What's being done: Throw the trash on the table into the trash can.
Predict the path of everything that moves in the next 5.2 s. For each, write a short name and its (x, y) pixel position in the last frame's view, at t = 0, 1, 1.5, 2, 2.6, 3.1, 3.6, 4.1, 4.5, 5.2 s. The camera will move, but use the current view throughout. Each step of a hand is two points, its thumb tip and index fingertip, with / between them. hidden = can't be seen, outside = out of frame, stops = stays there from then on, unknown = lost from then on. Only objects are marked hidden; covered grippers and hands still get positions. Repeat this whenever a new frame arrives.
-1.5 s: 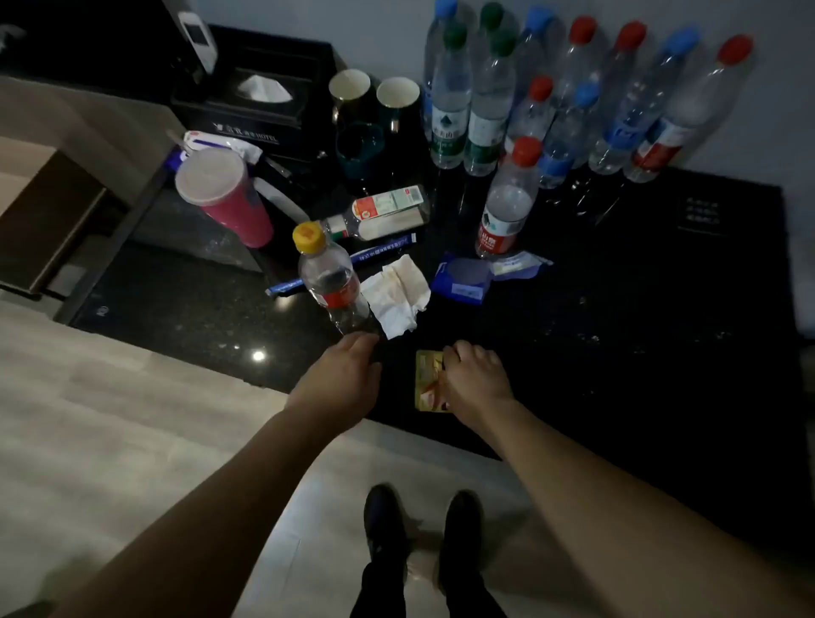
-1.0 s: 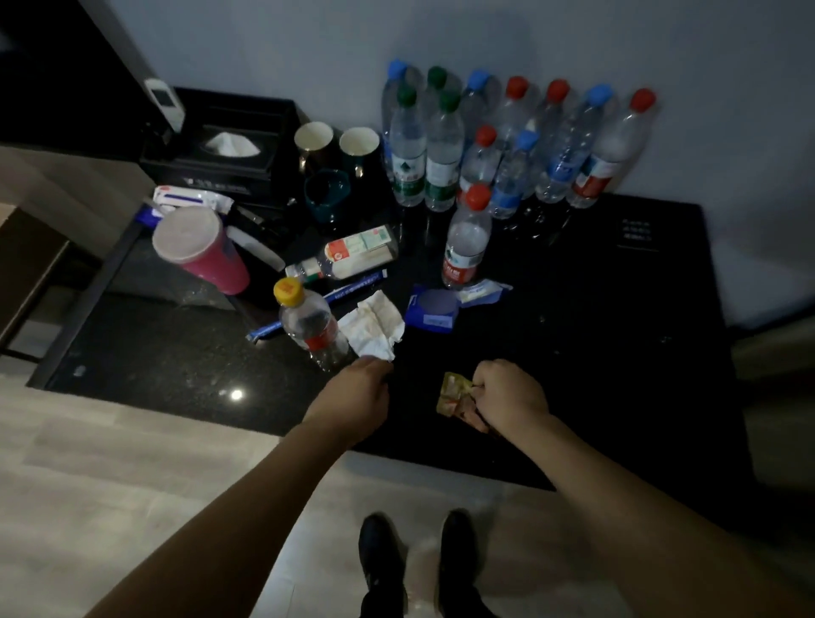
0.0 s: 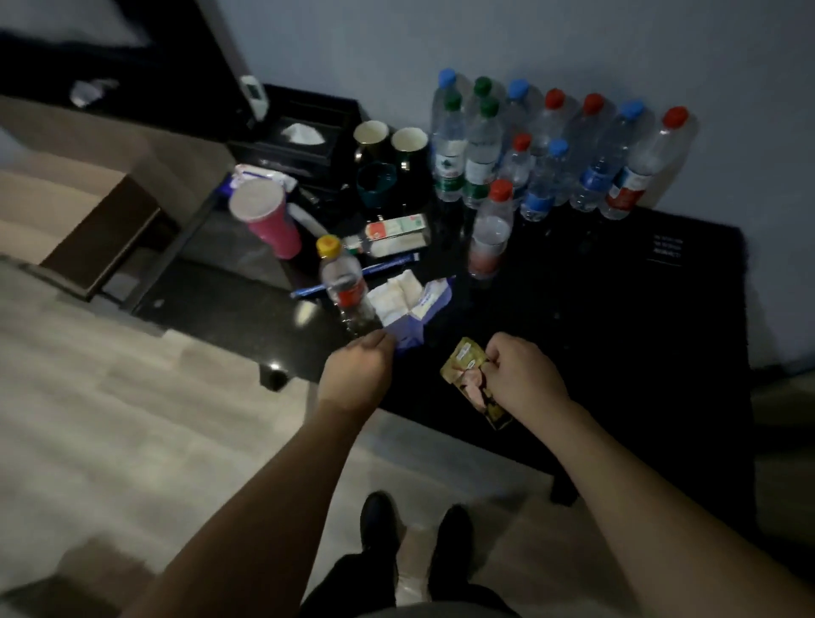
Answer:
gold snack packet: (475, 382) (15, 407) outside (41, 216) (142, 236) (222, 299) (229, 290) (223, 304) stops
blue plastic wrapper: (418, 316) outside outside outside (106, 203) (207, 273) (205, 270) (212, 285) (219, 286) (221, 309)
left hand: (383, 369)/(387, 356) outside outside outside (84, 210)/(95, 213) (192, 271)/(203, 271) (190, 267)/(197, 268) (201, 280)/(205, 281) (207, 282)/(214, 274) (210, 291)/(218, 287)
right hand: (489, 362)/(489, 362) outside outside (37, 199)/(26, 196) (141, 225)/(131, 224) (223, 286)/(223, 288) (230, 277)/(233, 279) stops

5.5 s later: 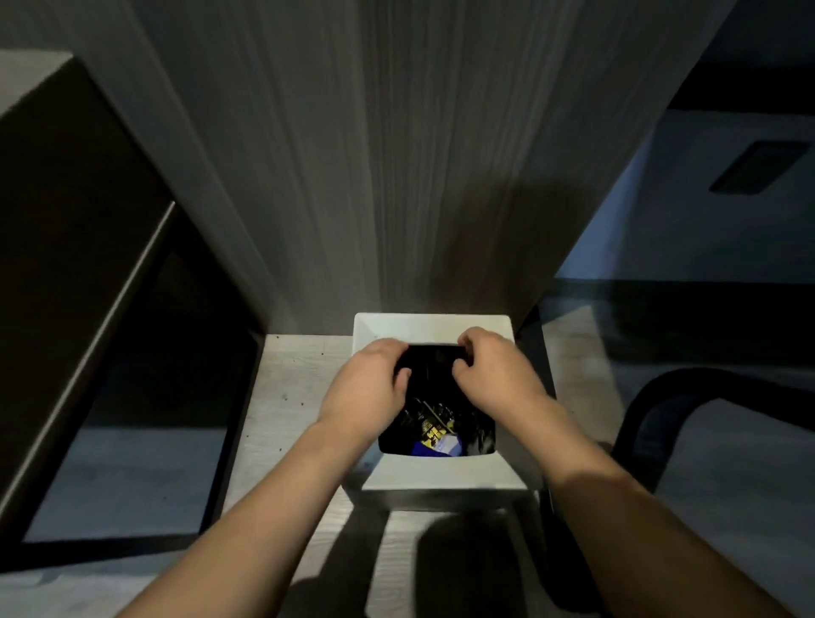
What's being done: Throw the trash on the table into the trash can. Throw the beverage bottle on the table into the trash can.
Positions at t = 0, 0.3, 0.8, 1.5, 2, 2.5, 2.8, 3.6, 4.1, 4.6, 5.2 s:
left hand: (405, 371)/(409, 347) (372, 250)/(374, 212) unknown
right hand: (458, 357)/(458, 341) (498, 240)/(495, 207) unknown

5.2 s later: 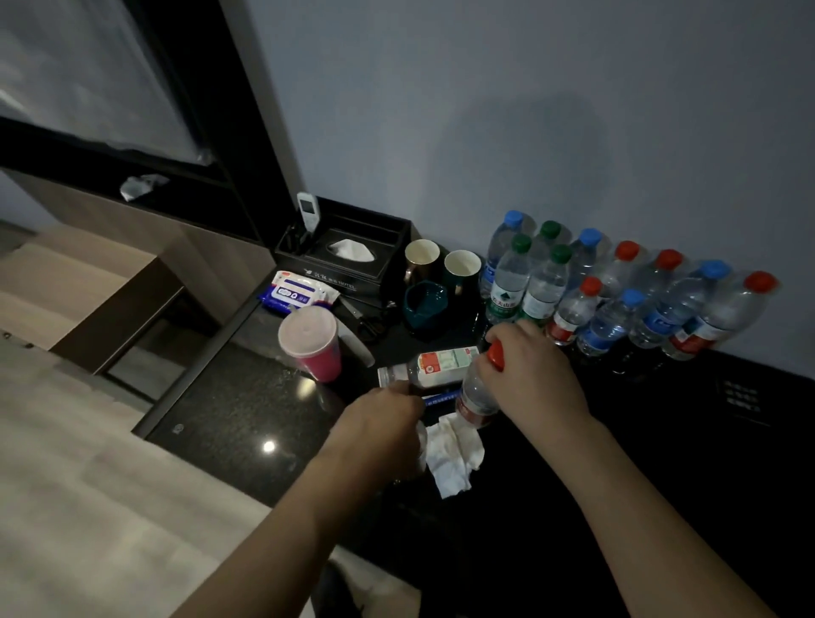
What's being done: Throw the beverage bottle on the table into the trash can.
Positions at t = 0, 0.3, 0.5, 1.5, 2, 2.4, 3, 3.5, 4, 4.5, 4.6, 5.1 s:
red-capped water bottle: (480, 386) (401, 361) (297, 366) outside outside outside (150, 308) (221, 358) (244, 375) (250, 385) stops
yellow-capped beverage bottle: (414, 452) (359, 408) (240, 428) outside outside outside (91, 272) (184, 338) (199, 364) (210, 371) (211, 370) (222, 381)
left hand: (426, 421)/(426, 403) (348, 394)/(348, 378) (195, 406)/(199, 384) outside outside outside (75, 255)/(89, 243) (180, 327)/(185, 317) (199, 352)/(206, 343) (215, 359)/(223, 348) (217, 358)/(224, 348) (227, 363)/(236, 351)
right hand: (478, 349)/(488, 333) (375, 325)/(385, 302) (227, 342)/(239, 314) outside outside outside (109, 275)/(126, 265) (199, 340)/(211, 332) (224, 364)/(231, 355) (235, 370)/(243, 361) (235, 368)/(244, 358) (235, 364)/(245, 354)

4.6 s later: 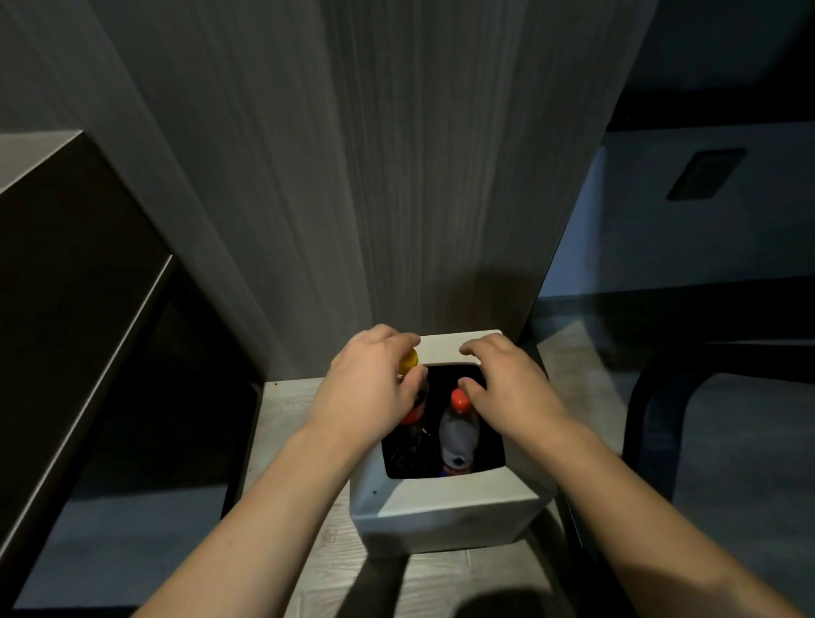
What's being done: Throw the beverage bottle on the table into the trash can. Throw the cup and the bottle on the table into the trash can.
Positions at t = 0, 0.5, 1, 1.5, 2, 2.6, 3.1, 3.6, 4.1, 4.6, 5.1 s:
yellow-capped beverage bottle: (413, 405) (432, 430) (432, 430) (432, 430) (432, 430) hidden hidden hidden hidden hidden hidden
left hand: (424, 358)/(420, 327) (426, 375)/(417, 341) (416, 306)/(406, 277) unknown
right hand: (458, 375)/(459, 344) (445, 369)/(446, 336) (468, 283)/(473, 244) unknown

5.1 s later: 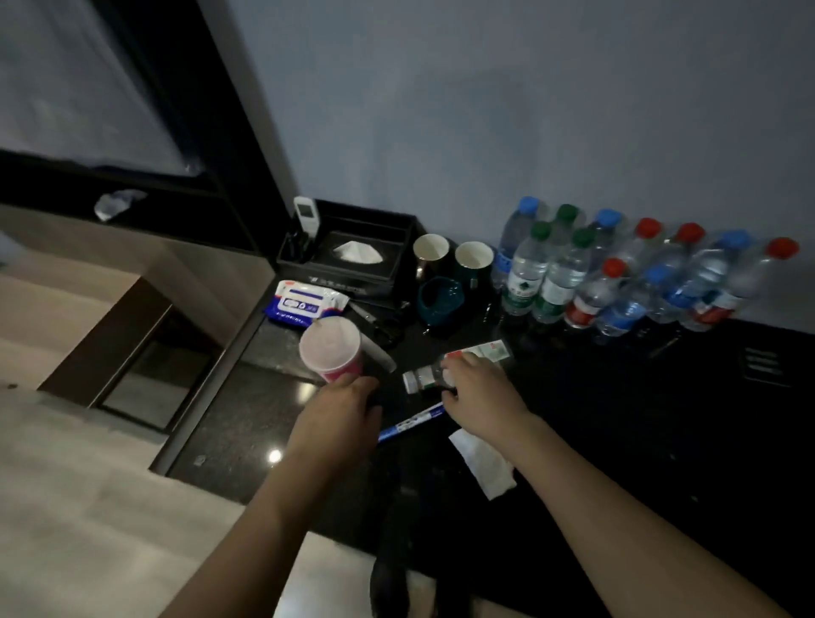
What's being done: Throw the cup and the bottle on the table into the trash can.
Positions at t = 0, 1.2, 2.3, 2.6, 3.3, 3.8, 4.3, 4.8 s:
white-capped clear bottle: (461, 364) (517, 367) (441, 360) (352, 363) outside outside outside (26, 351)
pink lidded cup: (332, 352) (332, 352) (336, 346) (262, 377) outside outside outside outside
left hand: (380, 403)/(384, 382) (420, 415)/(417, 406) (365, 355)/(316, 323) (294, 393)/(234, 355) outside outside outside outside
right hand: (444, 388)/(442, 364) (512, 368)/(521, 332) (429, 352)/(441, 316) (334, 356)/(343, 314) outside outside outside outside/(16, 313)

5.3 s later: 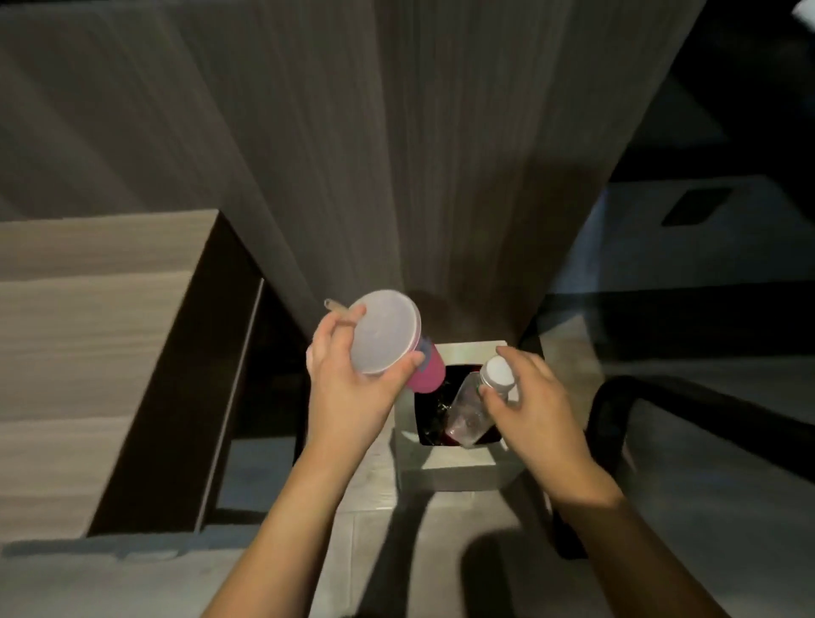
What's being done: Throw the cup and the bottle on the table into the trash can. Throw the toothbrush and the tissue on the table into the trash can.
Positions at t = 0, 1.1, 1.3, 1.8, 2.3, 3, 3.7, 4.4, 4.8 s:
white-capped clear bottle: (476, 404) (465, 421) (468, 420) (468, 425) (463, 428) (497, 390) (497, 390) hidden hidden
pink lidded cup: (395, 340) (435, 369) (440, 382) (442, 395) (433, 404) (433, 404) (433, 404) hidden hidden
left hand: (423, 354)/(366, 301) (453, 380)/(428, 333) (458, 397)/(437, 347) (451, 411)/(442, 377) (419, 391)/(428, 368) (423, 329)/(427, 302) unknown
right hand: (483, 387)/(495, 347) (474, 389)/(480, 370) (475, 392)/(479, 371) (474, 396)/(480, 375) (476, 396)/(484, 385) (499, 355)/(510, 311) unknown

